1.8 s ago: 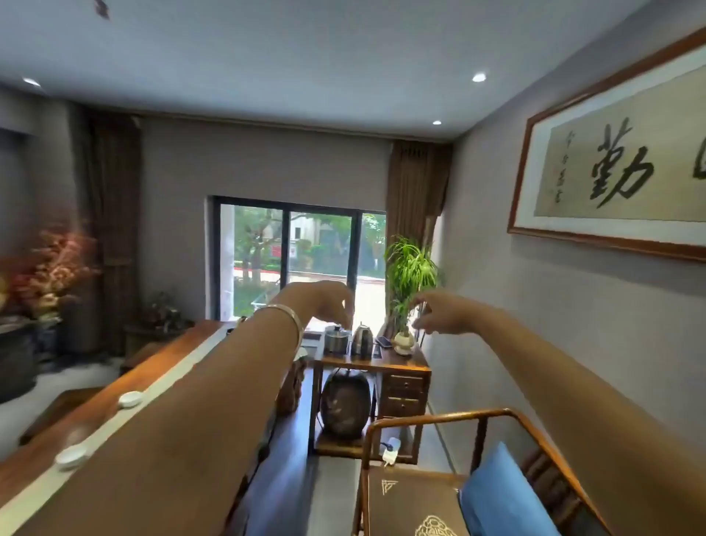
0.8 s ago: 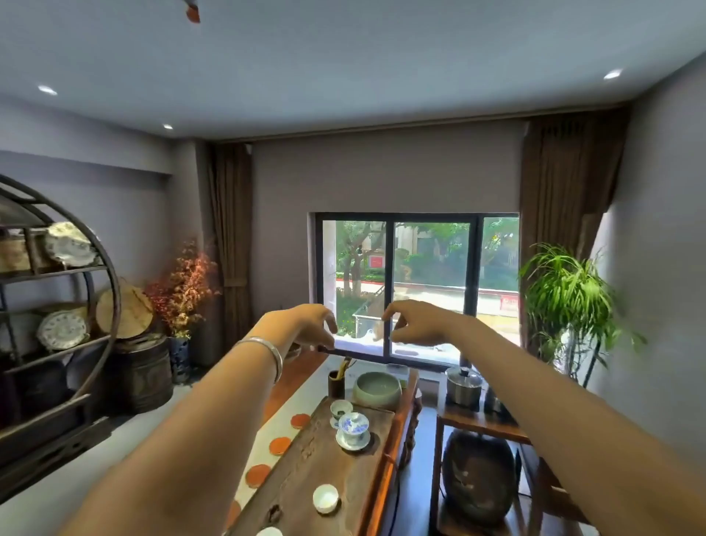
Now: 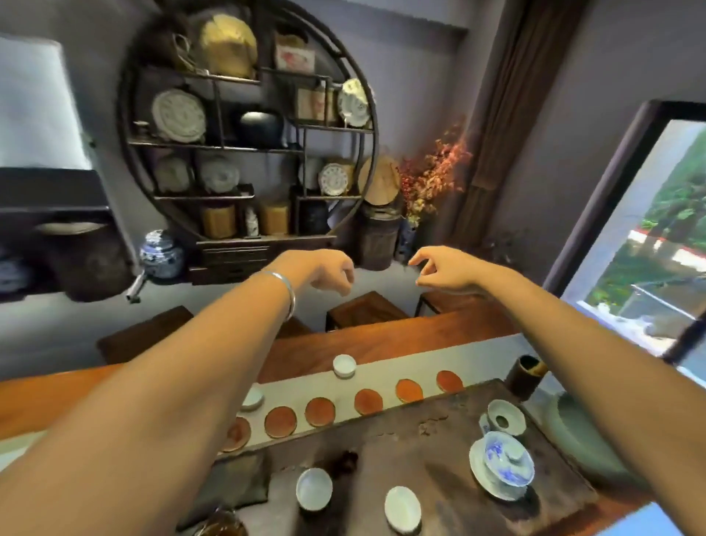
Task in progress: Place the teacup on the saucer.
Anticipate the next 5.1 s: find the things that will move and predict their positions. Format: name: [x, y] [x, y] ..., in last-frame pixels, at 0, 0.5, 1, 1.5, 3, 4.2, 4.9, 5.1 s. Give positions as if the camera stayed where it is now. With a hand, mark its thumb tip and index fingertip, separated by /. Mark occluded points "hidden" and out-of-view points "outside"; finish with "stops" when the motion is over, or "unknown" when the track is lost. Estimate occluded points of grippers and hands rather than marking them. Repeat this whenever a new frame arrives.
small white teacup: [314, 488] [314, 488] [314, 488] [317, 491] [235, 427] stops
small white teacup: [403, 509] [403, 509] [403, 509] [400, 510] [281, 413] stops
left hand: [349, 292]/[355, 283] [326, 426]/[330, 407] [335, 510]/[299, 458] [329, 511]/[306, 476] [247, 441]/[227, 421] [193, 440]/[165, 424] [195, 453]/[164, 445] [195, 452]/[167, 445]
right hand: [417, 282]/[411, 267] [380, 399]/[371, 381] [399, 535]/[406, 481] [393, 533]/[402, 486] [273, 424]/[283, 400] [251, 404]/[267, 381] [245, 410]/[254, 383] [245, 410]/[251, 383]

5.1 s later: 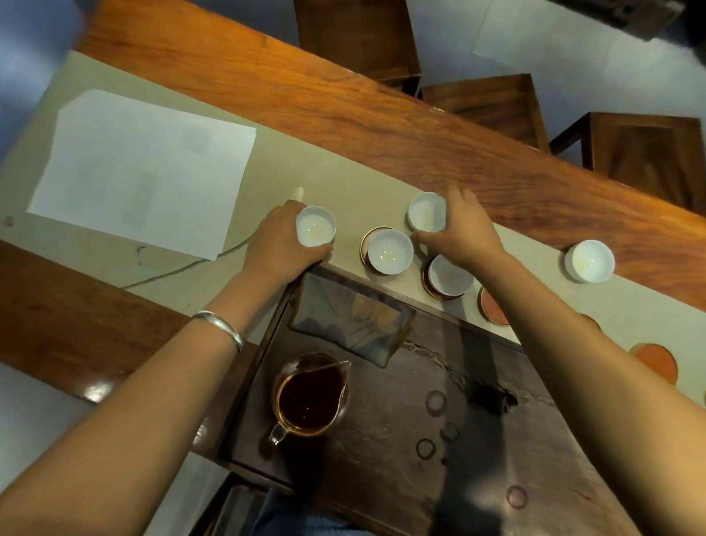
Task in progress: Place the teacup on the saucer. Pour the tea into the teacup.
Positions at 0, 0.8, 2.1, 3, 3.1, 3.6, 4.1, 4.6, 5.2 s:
small white teacup: [316, 227] [486, 231] [525, 300] stops
small white teacup: [427, 213] [586, 269] [604, 333] stops
small white teacup: [589, 262] [589, 262] [589, 262] [586, 259] [586, 259] outside [674, 369] stops
left hand: [336, 249]/[311, 214] [496, 264]/[484, 212] [537, 331]/[524, 262] [489, 350]/[482, 342] [488, 349]/[482, 342] [484, 348]/[485, 341] [485, 349]/[484, 341] [478, 358]/[487, 347] [285, 438]/[281, 413]
right hand: [412, 232]/[439, 196] [557, 285]/[607, 253] [582, 340]/[624, 316] [562, 273]/[601, 245] [564, 273]/[601, 246] [665, 321]/outside [646, 372]/[688, 363] [693, 362]/outside [366, 434]/[384, 376]

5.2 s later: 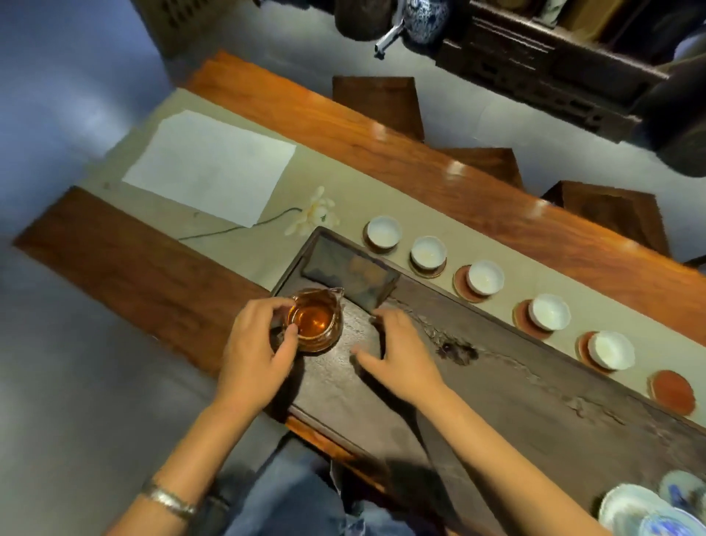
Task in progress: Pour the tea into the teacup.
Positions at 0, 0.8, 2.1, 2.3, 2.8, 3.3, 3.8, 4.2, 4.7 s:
glass tea pitcher: [313, 320] [314, 318] [345, 247] [345, 242] [350, 235] stops
left hand: [290, 327]/[290, 305] [295, 347]/[290, 345] [326, 250]/[324, 250] [329, 238]/[327, 241] [337, 226]/[333, 230] [340, 224]/[339, 226] [342, 223]/[339, 224] stops
right hand: [350, 346]/[370, 311] [302, 356]/[327, 292] [323, 265]/[364, 231] [322, 259]/[359, 226] [326, 243]/[363, 203] [329, 243]/[363, 205] [332, 240]/[364, 207] [332, 240]/[365, 209] [333, 242]/[364, 219]

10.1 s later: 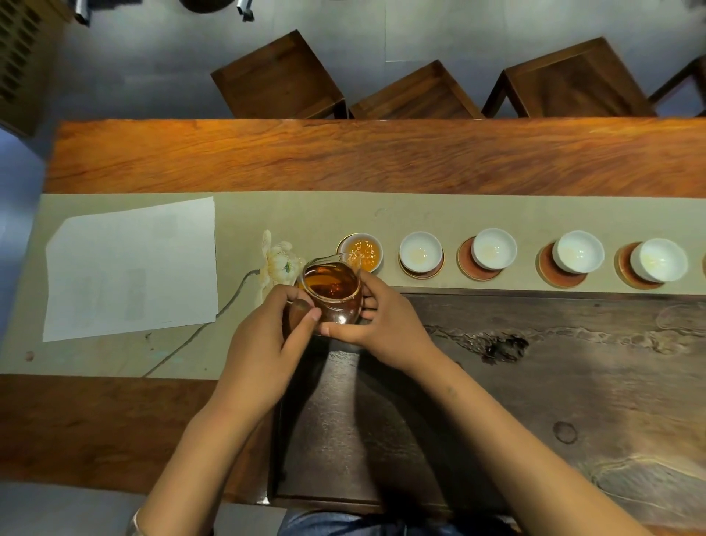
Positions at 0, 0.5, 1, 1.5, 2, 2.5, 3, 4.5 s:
glass tea pitcher: [331, 292] [367, 290] [402, 295] [414, 285] stops
left hand: [318, 311]/[314, 306] [359, 321]/[354, 311] [397, 321]/[395, 312] [411, 307]/[406, 296] [410, 305]/[404, 296] [409, 304]/[403, 293] [411, 302]/[406, 291] [414, 299]/[408, 290]
right hand: [320, 329]/[335, 272] [359, 332]/[381, 267] [391, 337]/[412, 281] [400, 326]/[419, 280] [398, 325]/[416, 276] stops

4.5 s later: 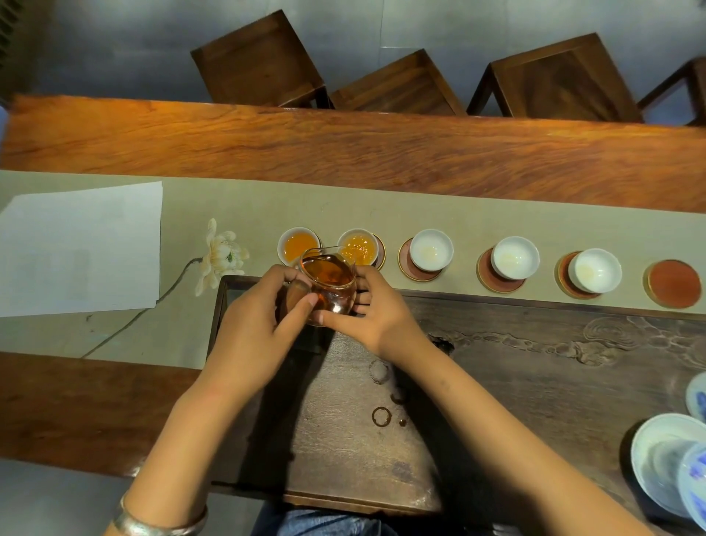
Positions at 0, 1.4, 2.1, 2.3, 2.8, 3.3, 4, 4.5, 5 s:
glass tea pitcher: [328, 281] [326, 283] [390, 287] [404, 289] [410, 284] stops
left hand: [317, 298]/[314, 289] [312, 314]/[312, 302] [374, 320]/[375, 307] [391, 316]/[391, 305] [400, 309]/[397, 295] [399, 302]/[398, 289] [400, 298]/[397, 280] stops
right hand: [315, 319]/[337, 271] [316, 325]/[341, 267] [376, 327]/[404, 275] [384, 327]/[413, 270] [387, 320]/[412, 272] [386, 317]/[407, 269] stops

